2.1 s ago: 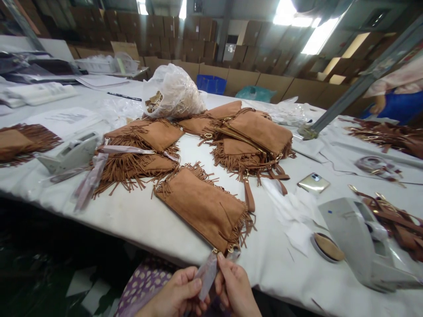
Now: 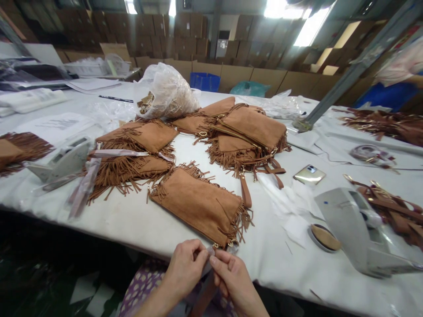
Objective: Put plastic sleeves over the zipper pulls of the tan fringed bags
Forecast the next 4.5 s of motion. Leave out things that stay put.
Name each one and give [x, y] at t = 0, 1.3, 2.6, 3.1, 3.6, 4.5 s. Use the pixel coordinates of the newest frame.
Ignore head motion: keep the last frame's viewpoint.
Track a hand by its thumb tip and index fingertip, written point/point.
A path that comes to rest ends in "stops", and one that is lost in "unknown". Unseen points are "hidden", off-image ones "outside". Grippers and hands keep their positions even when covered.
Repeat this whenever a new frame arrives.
translucent plastic sleeve: [208, 262] [213, 265] [195, 266] [194, 268] [196, 267] [195, 272]
left hand: [206, 249]/[205, 262] [215, 256]/[214, 263] [197, 259]/[190, 264] [196, 265]/[191, 268] [198, 263]/[191, 271] [198, 255]/[196, 269]
right hand: [210, 254]/[204, 257] [220, 261]/[218, 266] unknown

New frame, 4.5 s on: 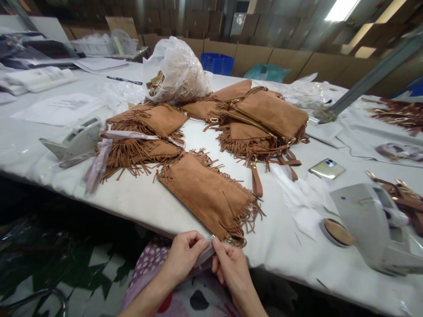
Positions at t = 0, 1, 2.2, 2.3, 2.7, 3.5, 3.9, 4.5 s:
left hand: [208, 238]/[206, 250] [208, 237]/[208, 255] [208, 238]/[202, 248] [208, 238]/[201, 247] [202, 233]/[202, 243] [201, 254]/[212, 243] [197, 258]/[211, 246] [207, 242]/[209, 256]
right hand: [215, 236]/[215, 265] [210, 237]/[212, 259] [210, 238]/[212, 260] [210, 237]/[212, 261] [208, 236]/[212, 258] [207, 237]/[210, 257] [201, 238]/[204, 256] [205, 235]/[208, 252]

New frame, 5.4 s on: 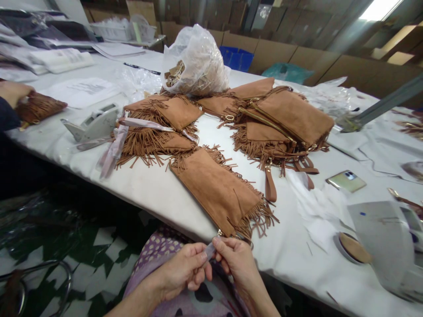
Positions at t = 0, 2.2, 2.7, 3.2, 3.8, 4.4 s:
small piece of clear tape: hidden outside outside [260, 277] [210, 245] hidden
right hand: [213, 236]/[212, 247] outside outside [272, 283]/[266, 287] [210, 242]/[213, 260] [209, 243]/[208, 255]

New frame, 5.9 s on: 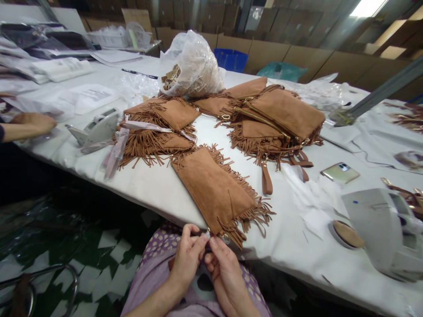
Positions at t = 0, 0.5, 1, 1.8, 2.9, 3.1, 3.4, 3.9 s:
tan fringed bag: [217, 189] [216, 191] [216, 194] [218, 199] [216, 195] stops
translucent plastic sleeve: [204, 240] [206, 252] [199, 257] [203, 260] [207, 254] [205, 259] stops
left hand: [207, 232]/[202, 234] [205, 253]/[207, 252] [180, 251]/[189, 261] [198, 248]/[205, 261] [214, 242]/[214, 258] [213, 236]/[217, 253] [213, 236]/[221, 248] [217, 233]/[218, 248]
right hand: [209, 237]/[205, 237] [217, 229]/[206, 229] [212, 232]/[206, 229] [218, 235]/[208, 243] [216, 230]/[213, 249] stops

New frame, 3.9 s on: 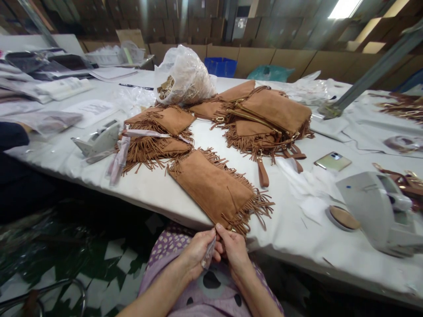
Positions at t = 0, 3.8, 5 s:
tan fringed bag: [214, 188] [160, 117] [160, 117]
tan fringed bag: [276, 109] [278, 102] [214, 179]
left hand: [219, 226]/[222, 240] [211, 168]/[210, 159] [188, 182]/[190, 179]
right hand: [217, 222]/[217, 240] [279, 103]/[278, 101] [247, 247]/[236, 230]

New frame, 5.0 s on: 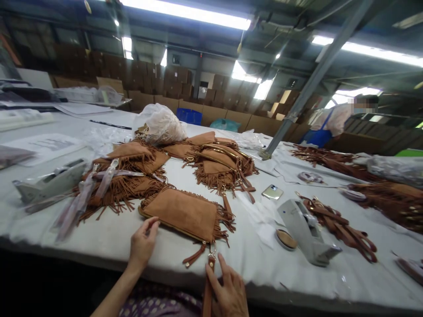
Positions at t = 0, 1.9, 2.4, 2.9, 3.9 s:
translucent plastic sleeve: hidden [254, 211] [253, 206] [261, 209] [232, 232]
right hand: [216, 283]/[205, 266] [295, 236]/[292, 239] [264, 216]/[262, 218] [252, 212]/[255, 219] [225, 241]/[219, 245]

